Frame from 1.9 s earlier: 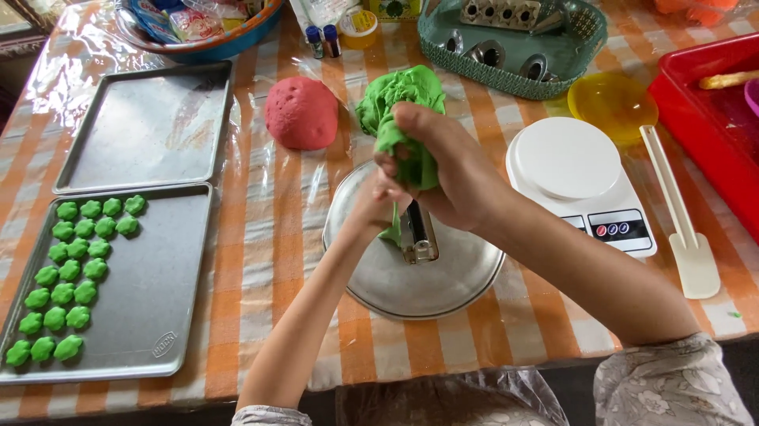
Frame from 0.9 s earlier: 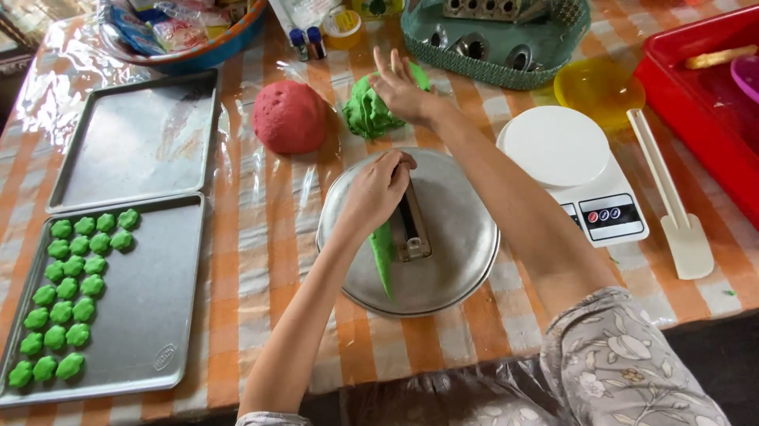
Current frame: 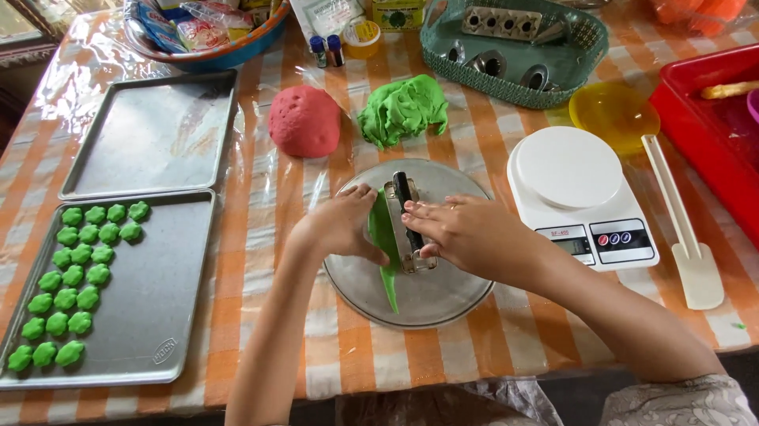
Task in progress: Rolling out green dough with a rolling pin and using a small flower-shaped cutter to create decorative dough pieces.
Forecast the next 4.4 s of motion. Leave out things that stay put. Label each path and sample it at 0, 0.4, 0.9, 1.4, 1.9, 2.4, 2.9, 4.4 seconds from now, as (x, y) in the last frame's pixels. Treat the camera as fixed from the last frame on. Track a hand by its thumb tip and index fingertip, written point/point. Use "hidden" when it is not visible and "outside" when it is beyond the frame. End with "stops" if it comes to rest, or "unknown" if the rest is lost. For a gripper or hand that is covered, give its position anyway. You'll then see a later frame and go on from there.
thin green dough strip: (384, 246) (386, 248) (364, 208) (390, 101) hidden hidden hidden hidden
left hand: (392, 269)/(374, 195) (390, 266)/(375, 199) (347, 198)/(358, 183) (389, 113)/(388, 94) (396, 137)/(428, 92) (410, 164)/(416, 130) (406, 170)/(423, 142) (374, 242)/(382, 180)
right hand: (419, 254)/(405, 219) (421, 253)/(409, 225) (421, 251)/(411, 224) (423, 254)/(414, 228) (428, 252)/(414, 226) (432, 192)/(421, 176) (441, 216)/(428, 222) (392, 216)/(381, 209)

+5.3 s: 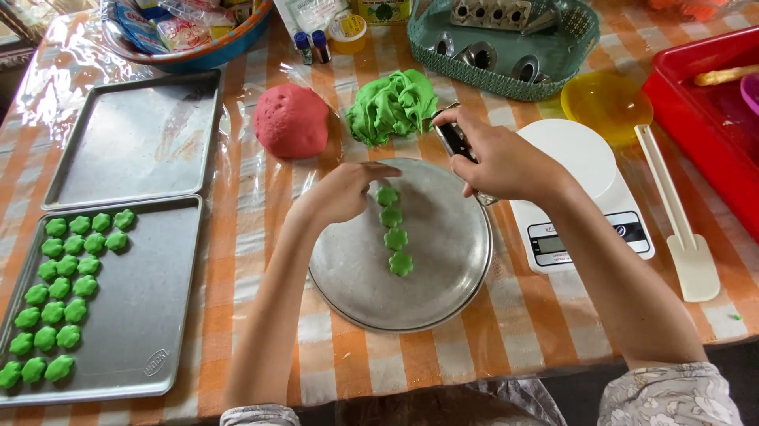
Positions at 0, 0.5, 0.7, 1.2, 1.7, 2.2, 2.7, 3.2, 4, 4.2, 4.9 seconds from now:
metal flower cutter with black handle: (460, 148) (463, 104) (483, 52) (545, 40) stops
green dough flower: (388, 195) (392, 197) (391, 199) (378, 181) (125, 215) (111, 263) stops
green dough flower: (391, 217) (391, 217) (391, 217) (391, 217) (391, 217) (391, 217) (391, 217) (391, 217) (395, 221) (396, 223) (146, 239)
left hand: (349, 191)/(402, 173) (388, 185)/(403, 188) (390, 189)/(401, 193) (376, 173)/(388, 173) (120, 211)/(122, 203) (102, 263)/(111, 256) (92, 258)/(92, 256) (113, 271)/(109, 255) (378, 217)/(407, 223) (384, 216)/(399, 222) (148, 243)/(141, 231)
right hand: (455, 158)/(436, 128) (463, 129)/(466, 71) (485, 91)/(482, 66) (493, 82)/(487, 51) (444, 265)/(424, 247) (446, 268)/(425, 250) (446, 271)/(425, 252) stops

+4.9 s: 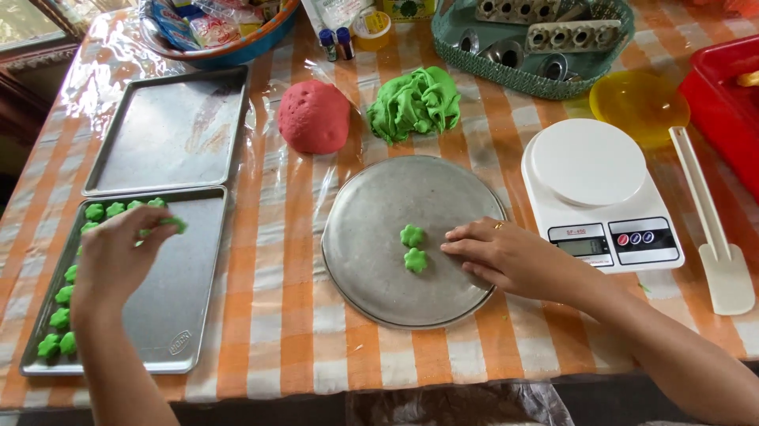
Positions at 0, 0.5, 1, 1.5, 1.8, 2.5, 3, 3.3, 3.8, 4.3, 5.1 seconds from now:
green dough flower: (173, 225) (140, 269) stops
green dough flower: (412, 235) (412, 235) (412, 235) (412, 235) (412, 235) (412, 235) (412, 235) (412, 235) (412, 242) (403, 236) (119, 292)
left hand: (175, 229)/(169, 217) (139, 270)/(137, 264) (132, 265)/(134, 264) (131, 269)/(134, 267) (132, 264)/(127, 266) (107, 285)/(127, 271) (105, 278)/(126, 272) (282, 227)/(299, 215) (391, 231)/(423, 235) (398, 239)/(404, 231) (115, 294)/(114, 290)

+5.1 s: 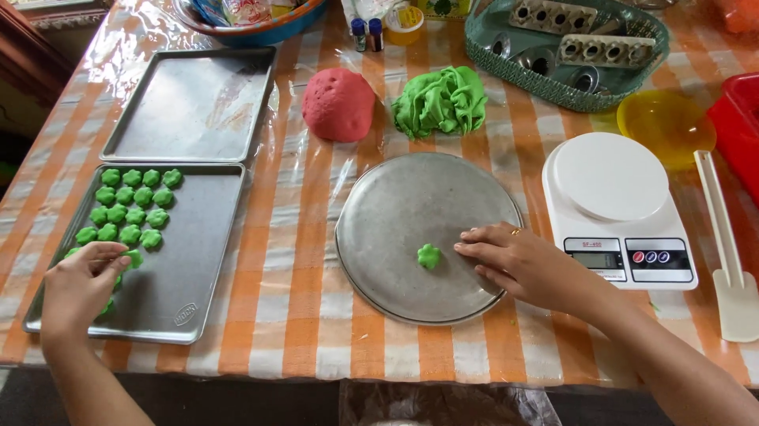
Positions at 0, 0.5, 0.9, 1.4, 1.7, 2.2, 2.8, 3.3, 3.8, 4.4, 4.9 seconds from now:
green dough flower: (429, 256) (429, 256) (429, 256) (435, 263) (429, 253) (120, 254) (130, 277) stops
left hand: (128, 260)/(127, 256) (135, 255)/(132, 253) (259, 210)/(269, 192) (426, 258)/(442, 259) (432, 257)/(433, 253) (121, 250)/(112, 249) (127, 274)/(123, 275) (116, 252)/(115, 255) (404, 282)/(395, 232) (418, 297)/(411, 235) (413, 300)/(389, 243)
right hand: (479, 271)/(455, 250) (478, 270)/(455, 249) (480, 269)/(457, 249) (483, 270)/(463, 254) (482, 269)/(462, 254) (479, 268)/(457, 250) (480, 269)/(456, 250) (497, 268)/(466, 245) (650, 112)/(651, 116) (645, 91)/(675, 111) (437, 303)/(408, 261)

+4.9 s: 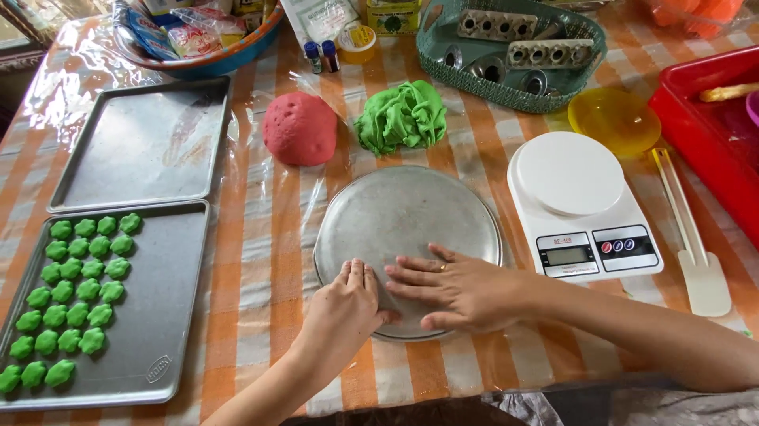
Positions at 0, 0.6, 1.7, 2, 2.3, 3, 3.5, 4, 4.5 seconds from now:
white spatula: (694, 243) (694, 243) (694, 243) (694, 243) (694, 243) (683, 241) (725, 195) (428, 26) (391, 71)
left hand: (398, 320)/(367, 266) (398, 323)/(373, 270) (395, 320)/(365, 272) (391, 313)/(378, 266) (445, 175)/(424, 116) (402, 133)/(403, 111) (419, 150)/(385, 110) (394, 136)/(389, 127) (387, 148)/(392, 134)
right hand: (419, 325)/(386, 285) (417, 299)/(382, 276) (400, 140)/(392, 119) (434, 106)/(410, 98) (432, 119)/(411, 82) (666, 232)/(690, 226) (732, 171)/(713, 172) (406, 30)/(400, 52) (376, 71)/(386, 92)

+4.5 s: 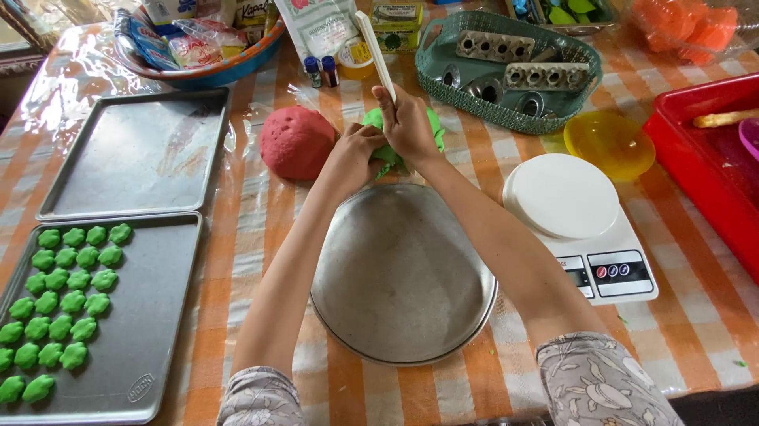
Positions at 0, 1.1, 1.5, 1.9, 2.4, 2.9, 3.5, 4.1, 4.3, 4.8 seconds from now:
green dough mound: (403, 138) (420, 132) (420, 136) (441, 131) stops
white spatula: (389, 92) (378, 72) (379, 97) (332, 96) (434, 72) (693, 264) (684, 250) stops
small green dough chunk: hidden hidden (365, 156) (330, 153) (327, 116) (383, 143) (380, 149) stops
left hand: (384, 164)/(389, 151) (383, 167)/(370, 159) (366, 176)/(362, 160) (335, 150)/(330, 137) (324, 114)/(311, 94) (386, 156)/(384, 122) (379, 162)/(380, 129) stops
right hand: (374, 89)/(384, 110) (360, 70)/(363, 101) (367, 92)/(375, 119) (330, 113)/(336, 123) (437, 34)/(415, 57) (687, 241)/(698, 200) (633, 296)/(605, 279) (669, 294)/(639, 267) (662, 300)/(631, 272) (662, 295)/(629, 276)

